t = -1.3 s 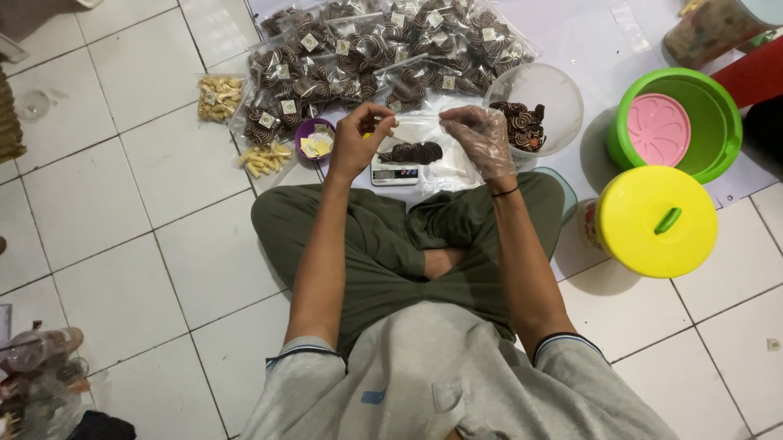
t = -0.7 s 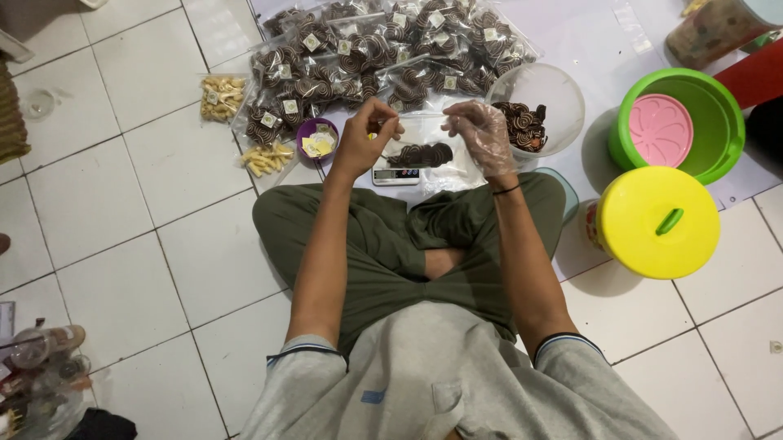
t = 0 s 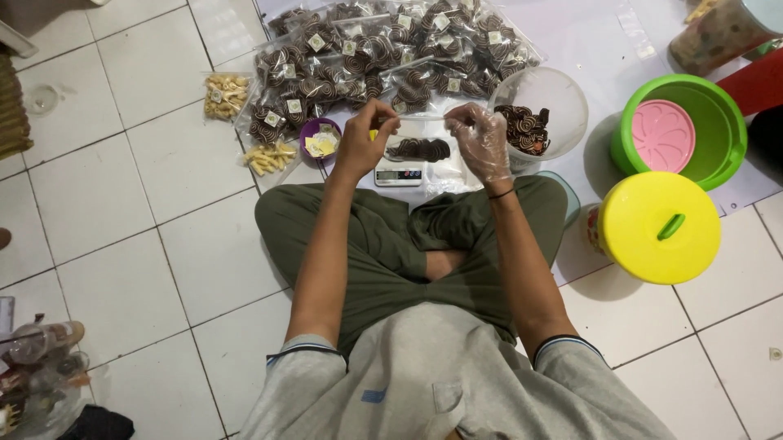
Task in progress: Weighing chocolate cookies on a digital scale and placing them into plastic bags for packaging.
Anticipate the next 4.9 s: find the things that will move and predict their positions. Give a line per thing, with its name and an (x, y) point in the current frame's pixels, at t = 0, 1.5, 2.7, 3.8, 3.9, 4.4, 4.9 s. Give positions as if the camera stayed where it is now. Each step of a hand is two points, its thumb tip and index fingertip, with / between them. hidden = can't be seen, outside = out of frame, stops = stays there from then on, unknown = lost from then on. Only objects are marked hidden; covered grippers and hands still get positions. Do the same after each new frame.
left hand: (397, 120)/(396, 117) (420, 126)/(421, 126) (365, 147)/(365, 147) (362, 163)/(364, 165) (359, 165)/(358, 164) (367, 149)/(364, 153) (366, 153)/(362, 157)
right hand: (447, 116)/(444, 114) (419, 134)/(423, 120) (432, 130)/(432, 133) stops

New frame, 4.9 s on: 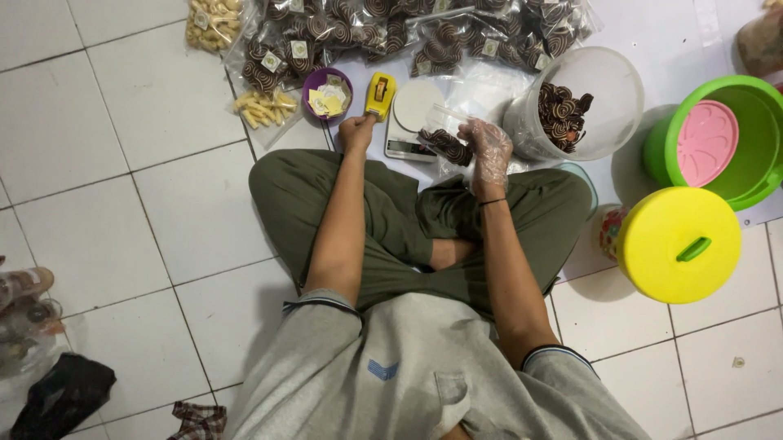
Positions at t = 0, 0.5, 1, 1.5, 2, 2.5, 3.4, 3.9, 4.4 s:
clear plastic bag of chocolate cookies: (447, 141) (443, 133) (444, 136) (445, 143) (444, 143) (448, 148) (446, 152) (447, 154) (436, 113)
left hand: (375, 118)/(370, 120) (397, 110)/(403, 108) (436, 130)/(454, 116) (441, 121)/(449, 113) (449, 121)/(446, 110) (453, 123)/(443, 121) (452, 131)/(448, 129) (429, 112)/(443, 117) (433, 110)/(426, 102)
right hand: (465, 119)/(464, 121) (461, 108)/(458, 111) (458, 106)/(453, 103) (461, 117)/(450, 124) (444, 119)/(445, 115) (448, 122)/(448, 122) (450, 126)/(455, 125) (471, 119)/(473, 124) (443, 126)/(467, 101)

